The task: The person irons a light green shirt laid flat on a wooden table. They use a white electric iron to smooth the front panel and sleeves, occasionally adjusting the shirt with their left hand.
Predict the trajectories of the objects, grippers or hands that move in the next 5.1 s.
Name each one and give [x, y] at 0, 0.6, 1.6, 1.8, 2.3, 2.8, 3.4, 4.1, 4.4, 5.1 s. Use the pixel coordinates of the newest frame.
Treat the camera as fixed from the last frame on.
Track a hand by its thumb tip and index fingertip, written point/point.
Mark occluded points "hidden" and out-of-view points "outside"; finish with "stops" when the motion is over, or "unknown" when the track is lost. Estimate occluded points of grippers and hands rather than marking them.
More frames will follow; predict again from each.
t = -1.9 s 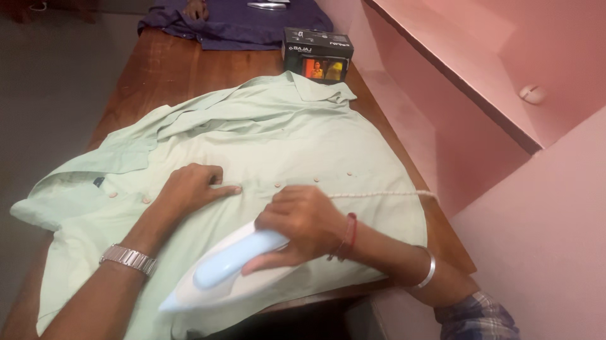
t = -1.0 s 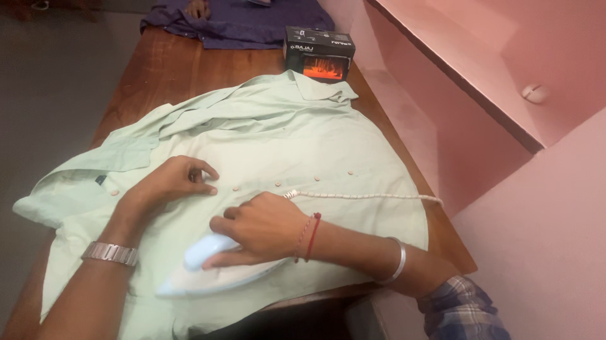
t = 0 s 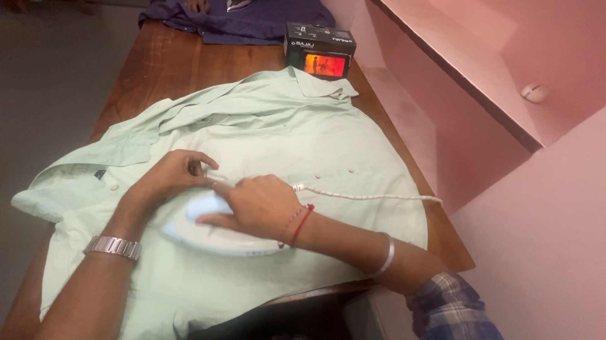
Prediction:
white and blue electric iron: [227, 229] [231, 239] [251, 202] [253, 222] [257, 206] [266, 254] [254, 223] [266, 202] [269, 250] [279, 213]
right hand: [201, 225]/[225, 202] [210, 236]/[237, 211] [221, 198]/[256, 185] [227, 219]/[260, 200] [231, 201]/[260, 185] [268, 266]/[279, 239] [236, 228]/[257, 204] [243, 205]/[270, 187] [261, 261]/[280, 234] [264, 221]/[283, 201]

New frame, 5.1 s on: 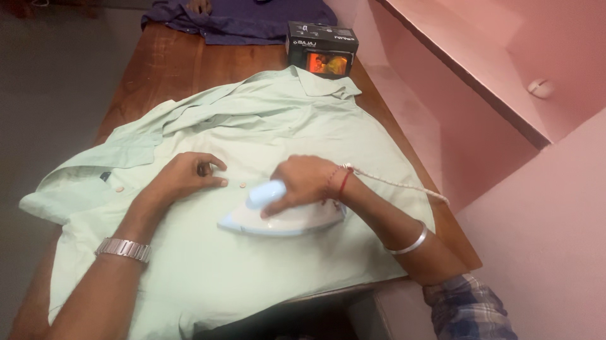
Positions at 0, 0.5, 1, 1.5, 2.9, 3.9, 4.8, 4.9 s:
white and blue electric iron: [282, 212] [285, 220] [288, 222] [295, 210] [317, 244] [321, 236] [315, 231] [312, 217]
right hand: [267, 219]/[286, 199] [275, 228]/[291, 208] [280, 229]/[293, 205] [276, 215]/[295, 193] [315, 259]/[329, 237] [312, 246]/[336, 220] [301, 238]/[325, 215] [291, 219]/[322, 202]

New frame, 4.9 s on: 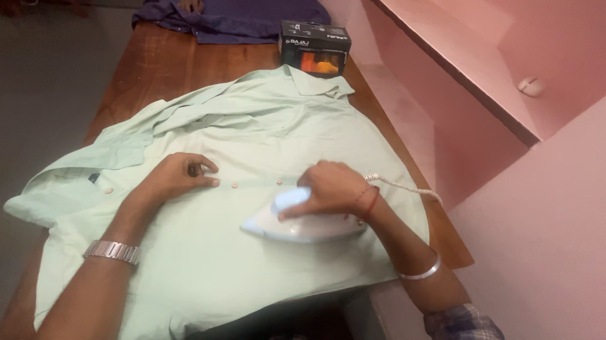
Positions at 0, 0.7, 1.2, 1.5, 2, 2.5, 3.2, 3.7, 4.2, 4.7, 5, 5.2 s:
white and blue electric iron: [305, 218] [319, 241] [324, 196] [335, 238] [343, 200] [361, 224] [365, 196] [391, 214] [407, 239] [406, 225] [410, 223] [405, 226]
left hand: [216, 186]/[213, 173] [217, 186]/[214, 174] [217, 185]/[215, 173] [217, 185]/[215, 173] [217, 185]/[215, 172] [217, 184]/[215, 173] [217, 171]/[210, 169] stops
right hand: [283, 220]/[314, 203] [302, 248]/[334, 227] [301, 193]/[333, 183] [321, 244]/[348, 223] [324, 194]/[350, 185] [343, 222]/[365, 210] [350, 195]/[368, 180] [372, 201]/[398, 197] [406, 246]/[413, 228] [398, 223]/[408, 206] [394, 219]/[411, 209] [384, 220]/[405, 208]

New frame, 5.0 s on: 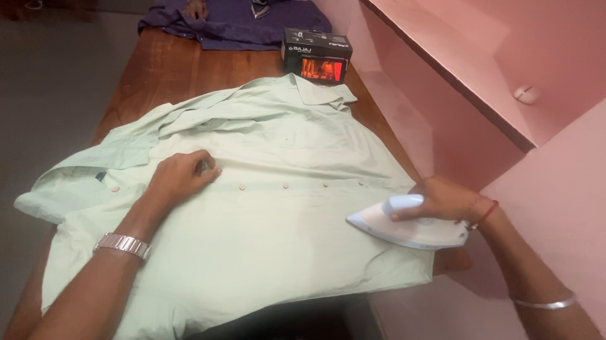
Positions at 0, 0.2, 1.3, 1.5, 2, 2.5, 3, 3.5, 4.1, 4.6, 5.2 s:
white and blue electric iron: [409, 226] [404, 228] [280, 242] [280, 242] [280, 242] [280, 242] [280, 242] [280, 242] [280, 242] [273, 246] [207, 256]
left hand: [217, 172]/[208, 169] [216, 171]/[209, 169] [211, 162]/[201, 150] [217, 165]/[202, 149] [217, 170]/[206, 144] [211, 167]/[203, 147] [199, 159]/[186, 140] [195, 158]/[180, 145] [195, 160]/[173, 135] [198, 158]/[175, 136] [197, 154]/[186, 141]
right hand: [393, 221]/[410, 211] [383, 222]/[404, 211] [308, 139]/[312, 134] [339, 142]/[347, 127] [352, 136]/[366, 120] [274, 224]/[278, 209] [273, 193]/[265, 187] [301, 124]/[305, 108] [327, 141]/[331, 135] [278, 255]/[274, 222] [194, 261]/[182, 229]

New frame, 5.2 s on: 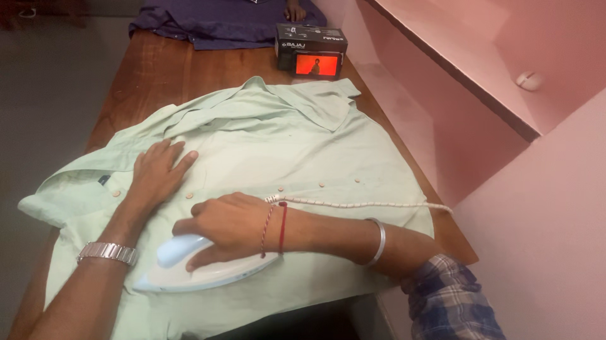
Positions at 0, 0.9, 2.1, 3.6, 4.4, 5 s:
white and blue electric iron: [206, 262] [226, 226] [230, 269] [230, 267] [227, 241] [231, 223]
left hand: [194, 157]/[182, 144] [201, 171]/[184, 147] stops
right hand: [193, 268]/[180, 236] [196, 219]/[214, 190] [218, 280]/[231, 249] [215, 274]/[229, 238] [204, 245]/[226, 215] [201, 225]/[238, 207]

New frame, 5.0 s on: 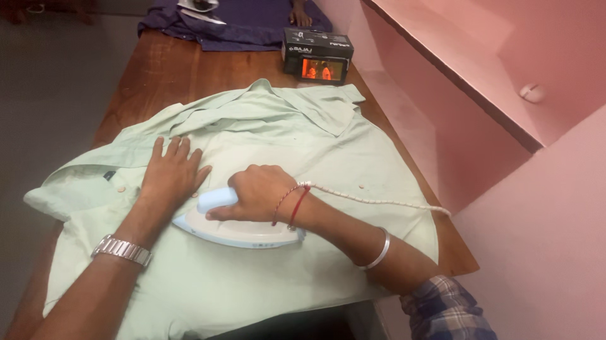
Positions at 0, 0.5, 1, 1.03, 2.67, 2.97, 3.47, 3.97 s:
white and blue electric iron: [240, 222] [245, 276] [244, 238] [246, 241] [242, 241] [237, 223] [248, 254] [252, 267]
right hand: [210, 223]/[246, 206] [235, 287]/[261, 257] [224, 243]/[249, 219] [227, 248]/[250, 222] [217, 246]/[246, 218] [204, 217]/[228, 195] [227, 256]/[247, 229] [237, 274]/[256, 243]

